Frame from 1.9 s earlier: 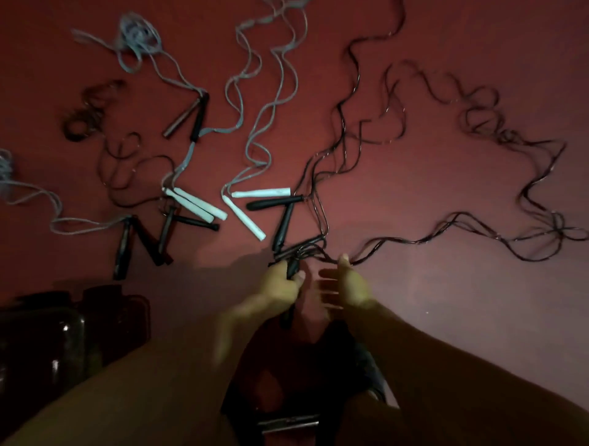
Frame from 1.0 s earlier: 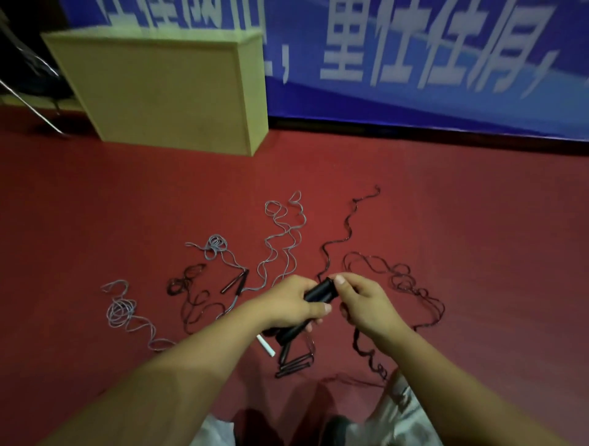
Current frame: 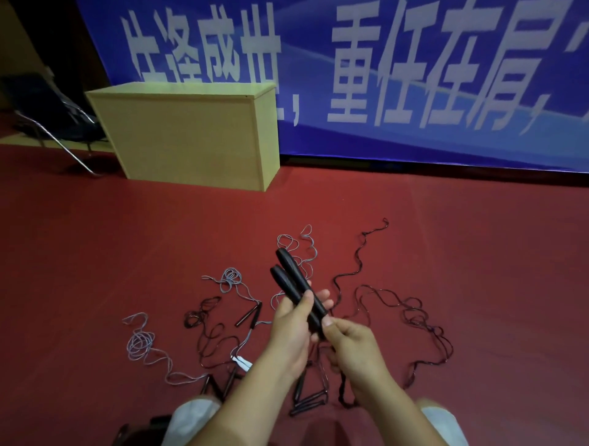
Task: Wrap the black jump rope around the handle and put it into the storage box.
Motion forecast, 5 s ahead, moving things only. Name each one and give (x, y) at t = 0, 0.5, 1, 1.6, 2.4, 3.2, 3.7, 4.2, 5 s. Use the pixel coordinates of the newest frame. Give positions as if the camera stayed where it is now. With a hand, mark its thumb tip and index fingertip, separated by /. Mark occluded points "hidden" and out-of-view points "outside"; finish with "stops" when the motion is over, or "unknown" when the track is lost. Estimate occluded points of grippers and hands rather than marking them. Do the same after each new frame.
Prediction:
black jump rope with thick handles: (296, 287) (293, 294) (267, 283) (313, 317) (339, 386) outside (338, 441) (279, 434) outside
left hand: (310, 292)/(314, 285) (300, 288)/(306, 283) (275, 274)/(278, 277) (315, 314)/(303, 331) (355, 405)/(337, 408) outside outside (286, 433)/(287, 432) outside
right hand: (324, 318)/(312, 335) (324, 327)/(314, 345) (327, 362)/(344, 374) (353, 300)/(351, 292) (349, 332)/(359, 367) (380, 423)/(383, 416) outside outside outside

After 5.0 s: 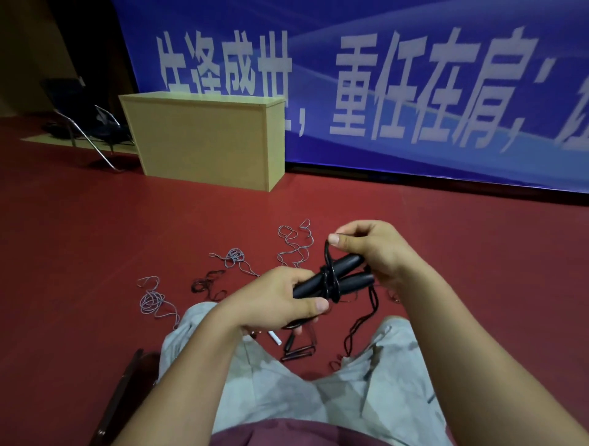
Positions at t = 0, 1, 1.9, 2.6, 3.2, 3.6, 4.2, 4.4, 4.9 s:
black jump rope with thick handles: (329, 282) (289, 243) (296, 262) (328, 278) (294, 212) (280, 218) (312, 239) (334, 262) (345, 277)
left hand: (326, 303)/(322, 301) (289, 255)/(286, 253) (296, 279)/(293, 267) (323, 291)/(326, 284) (294, 220)/(287, 224) (279, 228)/(272, 233) (308, 250)/(300, 254) (326, 270)/(312, 269) (334, 287)/(321, 290)
right hand: (328, 240)/(337, 239) (312, 275)/(324, 291) (307, 269)/(297, 273) (330, 254)/(334, 250) (314, 250)/(311, 261) (311, 249)/(309, 254) (328, 240)/(332, 249) (329, 231)/(335, 238) (334, 236)/(359, 245)

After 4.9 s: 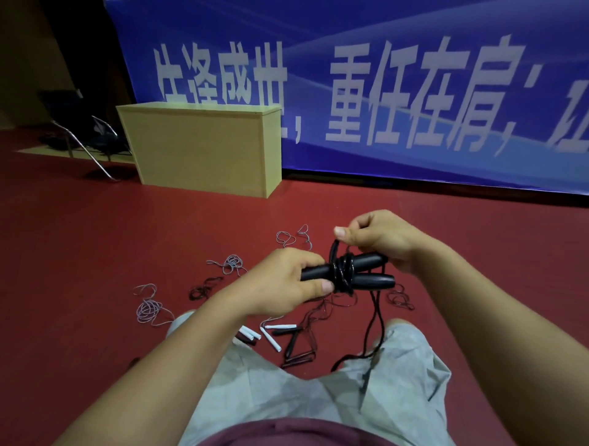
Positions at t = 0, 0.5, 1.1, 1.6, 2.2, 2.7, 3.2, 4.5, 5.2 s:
black jump rope with thick handles: (343, 274) (307, 236) (280, 242) (275, 252) (327, 270) (328, 244) (295, 238) (336, 269) (320, 262)
left hand: (332, 285)/(319, 288) (303, 250)/(309, 254) (278, 248)/(282, 263) (272, 262)/(268, 274) (313, 283)/(303, 282) (319, 259)/(321, 268) (288, 252)/(292, 256) (334, 287)/(320, 292) (315, 281)/(318, 284)
right hand: (331, 233)/(356, 242) (326, 259)/(335, 270) (319, 269)/(335, 279) (331, 256)/(338, 267) (334, 226)/(341, 232) (342, 249)/(338, 251) (323, 257)/(319, 267) (329, 222)/(333, 217) (315, 264)/(312, 274)

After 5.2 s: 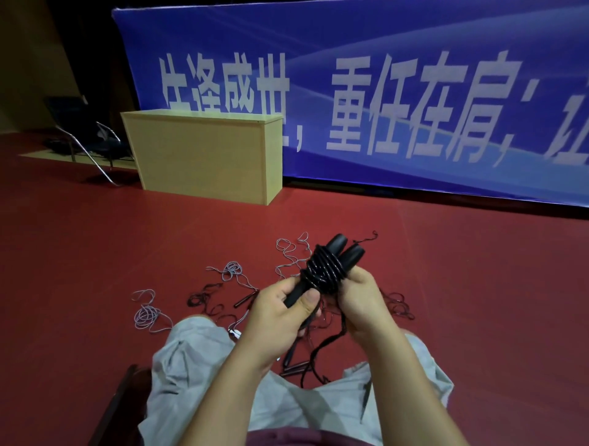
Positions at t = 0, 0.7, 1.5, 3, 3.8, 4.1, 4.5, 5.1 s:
black jump rope with thick handles: (323, 269) (286, 261) (323, 316) (289, 271) (330, 329) (341, 341) (329, 293) (295, 255)
left hand: (317, 288)/(321, 291) (283, 276)/(282, 283) (303, 319)/(309, 320) (283, 282)/(274, 286) (307, 330)/(312, 325) (315, 338)/(323, 330) (308, 302)/(320, 292) (283, 266)/(285, 280)
right hand: (317, 272)/(314, 282) (302, 308)/(313, 317) (314, 295)/(344, 282) (300, 308)/(322, 325) (321, 292)/(342, 283) (338, 292)/(351, 287) (328, 289)/(327, 282) (292, 304)/(288, 316)

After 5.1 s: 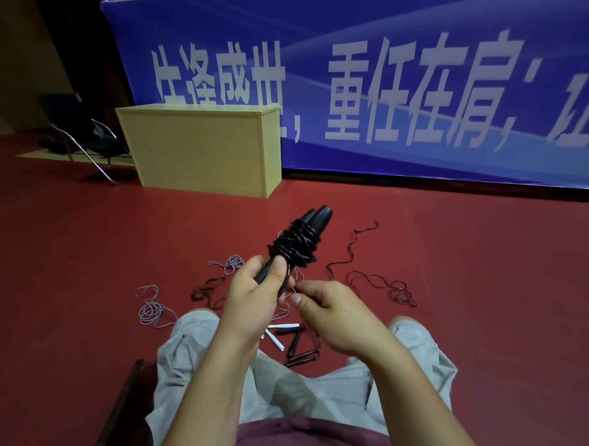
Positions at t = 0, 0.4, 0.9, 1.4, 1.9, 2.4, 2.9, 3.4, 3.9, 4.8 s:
black jump rope with thick handles: (294, 246) (282, 258) (301, 291) (306, 291) (299, 288) (295, 300) (298, 304) (302, 285) (292, 302) (293, 302)
left hand: (283, 257)/(286, 271) (270, 264)/(264, 279) (298, 296)/(292, 290) (301, 273)/(307, 265) (297, 265)/(304, 250) (306, 261)/(317, 264) (311, 280)/(320, 270) (300, 254)/(303, 253) (304, 257)/(308, 247) (299, 247)/(316, 258)
right hand: (293, 295)/(290, 306) (296, 293)/(315, 309) (303, 291)/(306, 288) (317, 252)/(321, 261) (316, 250)/(316, 259) (307, 251)/(304, 267) (317, 244)/(319, 253) (322, 238)/(325, 245) (298, 246)/(291, 248) (324, 239)/(320, 240)

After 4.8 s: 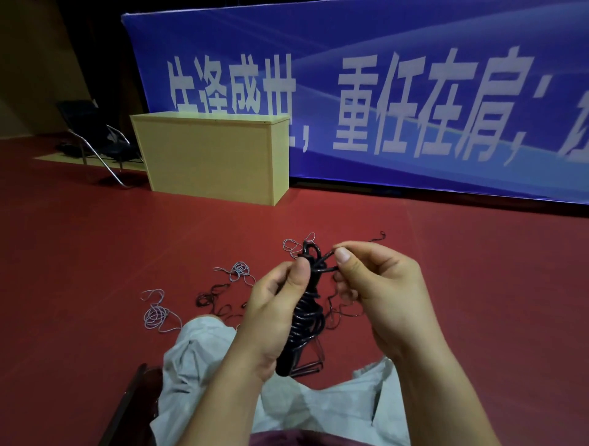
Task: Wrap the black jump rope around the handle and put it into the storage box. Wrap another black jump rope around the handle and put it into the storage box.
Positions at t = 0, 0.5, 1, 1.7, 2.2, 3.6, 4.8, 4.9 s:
black jump rope with thick handles: (304, 313) (312, 312) (317, 313) (320, 294) (311, 313) (178, 340) (179, 366) (196, 355)
left hand: (312, 258)/(327, 270) (327, 278)/(324, 271) (325, 279)/(337, 264) (336, 278)/(343, 260) (326, 264)/(334, 287) (174, 330)/(179, 330) (186, 358)/(175, 361) (202, 345)/(194, 346)
right hand: (336, 251)/(332, 251) (332, 247)/(333, 248) (341, 249)/(327, 249) (334, 240)/(333, 253) (325, 257)/(334, 248) (189, 311)/(184, 312) (212, 361)/(209, 362) (229, 355)/(225, 356)

